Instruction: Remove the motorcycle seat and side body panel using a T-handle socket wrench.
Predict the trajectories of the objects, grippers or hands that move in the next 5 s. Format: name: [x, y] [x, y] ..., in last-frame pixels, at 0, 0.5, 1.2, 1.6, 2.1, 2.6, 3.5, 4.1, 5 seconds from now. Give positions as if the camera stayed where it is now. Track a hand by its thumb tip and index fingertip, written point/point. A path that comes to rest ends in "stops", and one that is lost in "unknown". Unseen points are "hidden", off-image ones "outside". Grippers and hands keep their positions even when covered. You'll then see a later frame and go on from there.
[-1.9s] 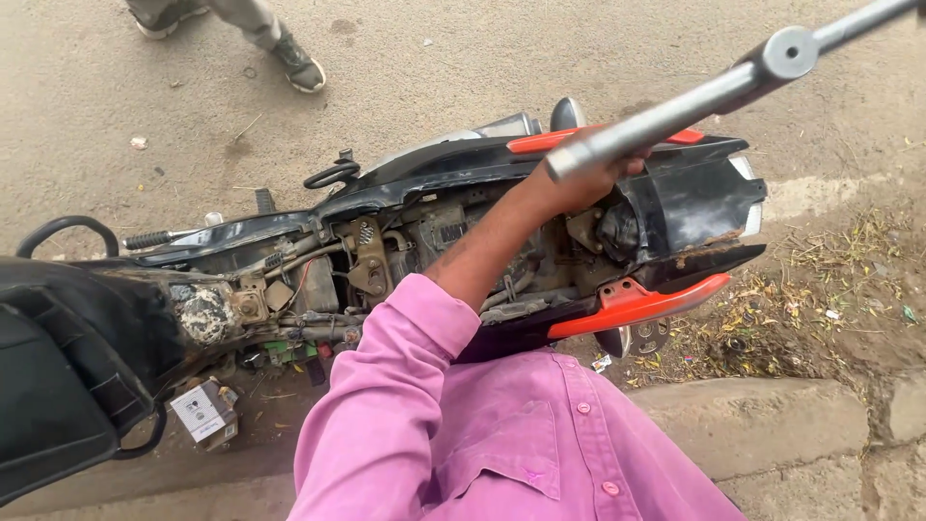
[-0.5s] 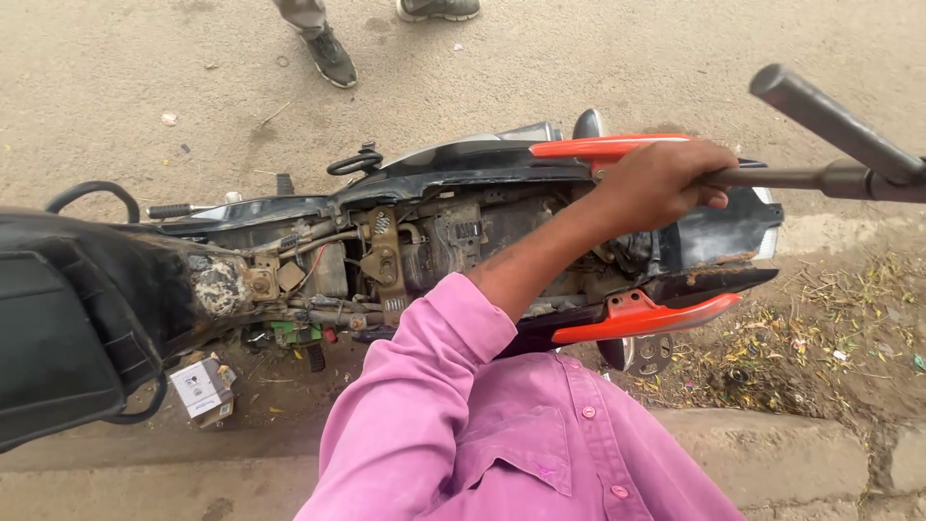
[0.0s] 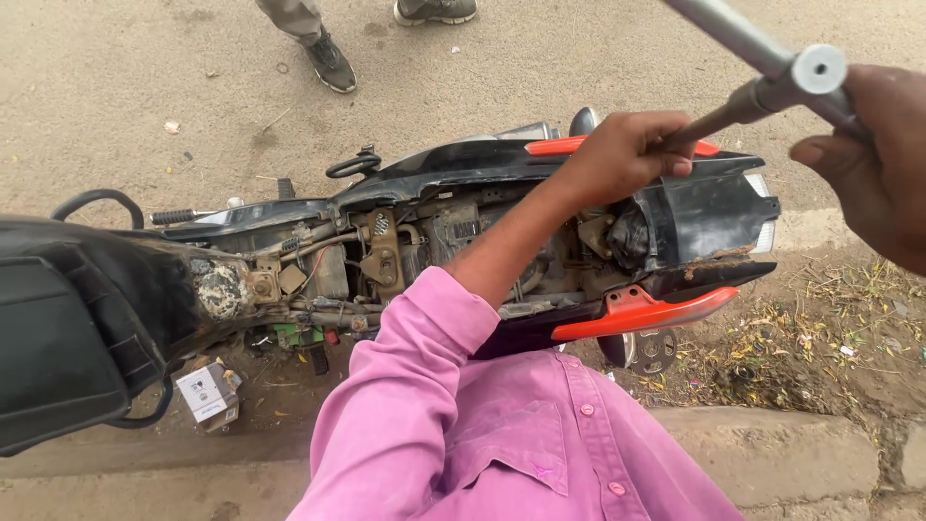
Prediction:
steel T-handle socket wrench: [803, 78] [760, 145] [735, 76] [727, 97] [619, 1] [617, 90] [686, 151] [718, 49] [790, 93]
left hand: [690, 169]/[683, 156] [678, 174]/[693, 144] [666, 170]/[679, 141] [692, 163]/[673, 150] [654, 124]/[651, 114] [676, 176]/[681, 148] [707, 186]/[700, 166] [694, 148]/[676, 141] [767, 135]/[780, 95]

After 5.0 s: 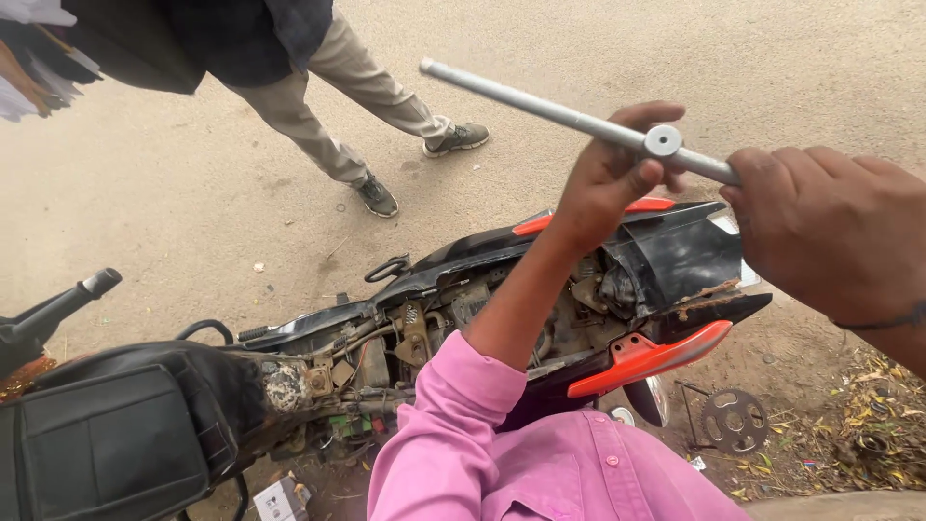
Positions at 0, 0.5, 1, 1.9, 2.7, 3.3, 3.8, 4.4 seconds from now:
steel T-handle socket wrench: [661, 142] [613, 135] [679, 229] [592, 157] [619, 158] [639, 159] [697, 213] [621, 149]
left hand: [662, 174]/[669, 143] [607, 155]/[632, 126] [644, 241]/[690, 187] [627, 167]/[619, 164] [658, 183]/[648, 158] [642, 182]/[626, 177] [686, 229]/[679, 215] [637, 176]/[623, 170]
right hand: [734, 183]/[755, 172] [750, 179]/[755, 159] [732, 96]/[710, 93] [698, 228]/[693, 197] [517, 158]/[511, 67] [707, 213]/[731, 201] [676, 110]/[672, 161] [724, 201]/[697, 189]

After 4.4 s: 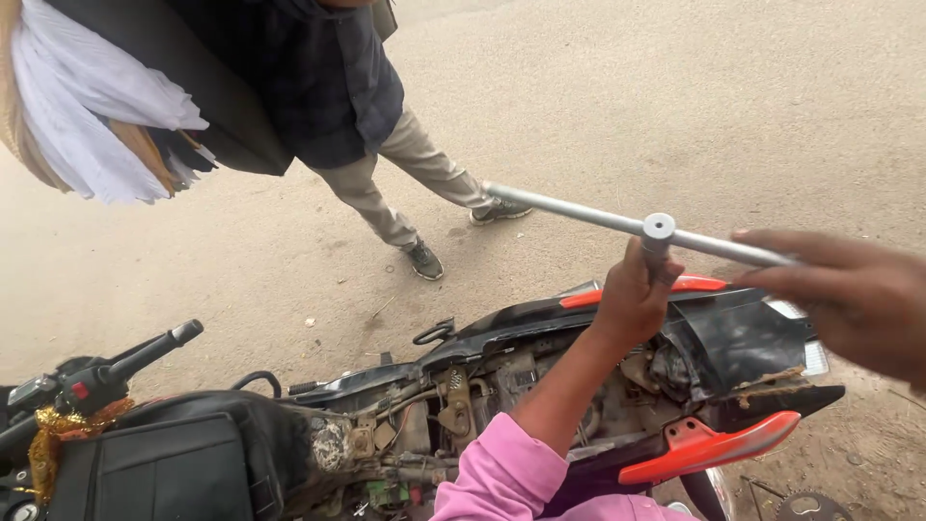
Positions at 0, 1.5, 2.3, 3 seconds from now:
steel T-handle socket wrench: [658, 230] [676, 214] [619, 308] [384, 474]
left hand: [676, 257]/[661, 248] [686, 257]/[674, 233] [657, 351]/[662, 289] [342, 494]/[366, 469]
right hand: [770, 291]/[740, 276] [623, 320]/[648, 280] [733, 381]/[696, 330] [636, 300]/[654, 300]

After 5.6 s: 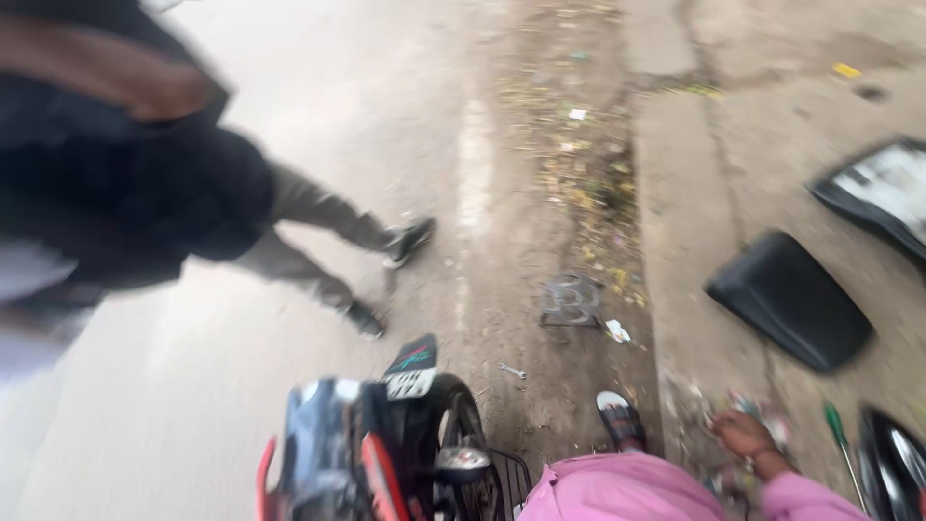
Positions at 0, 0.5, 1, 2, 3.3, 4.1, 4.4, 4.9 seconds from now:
right hand: [701, 420]/[701, 419] [482, 318]/[478, 304] outside outside outside [122, 508]/outside outside outside

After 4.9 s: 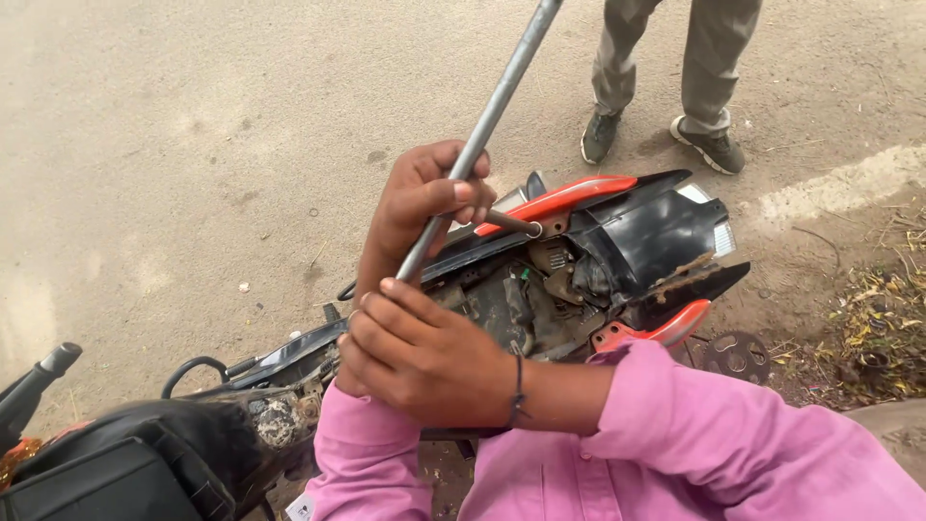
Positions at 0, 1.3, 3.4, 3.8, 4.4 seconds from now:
steel T-handle socket wrench: [460, 181] [467, 229] [482, 213] [418, 189] [448, 195]
left hand: [468, 191]/[490, 172] [467, 204]/[471, 134] [483, 287]/[460, 302] [495, 248]/[494, 255] [454, 211]/[465, 183]
right hand: [369, 369]/[351, 336] [483, 446]/[528, 417] unknown

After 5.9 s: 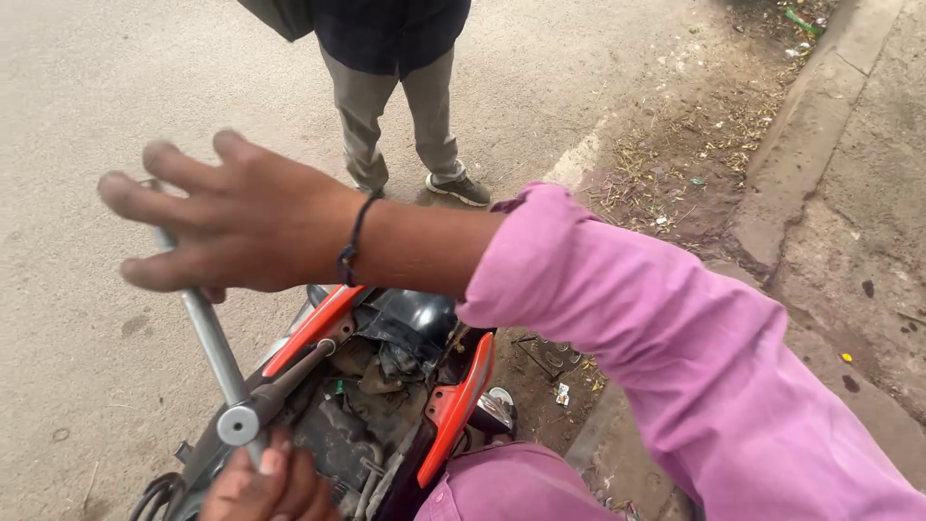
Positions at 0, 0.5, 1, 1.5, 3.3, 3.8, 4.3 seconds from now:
steel T-handle socket wrench: [240, 423] [295, 378] [258, 345] [255, 329] [244, 383] [274, 371] [272, 338]
left hand: [287, 454]/[298, 442] [366, 368]/[365, 359] [263, 244]/[265, 231] [202, 409]/[194, 403] [385, 433]/[345, 429] [378, 305]/[371, 300] [230, 208]/[238, 230]
right hand: [191, 287]/[151, 266] [162, 325]/[93, 323] outside outside unknown

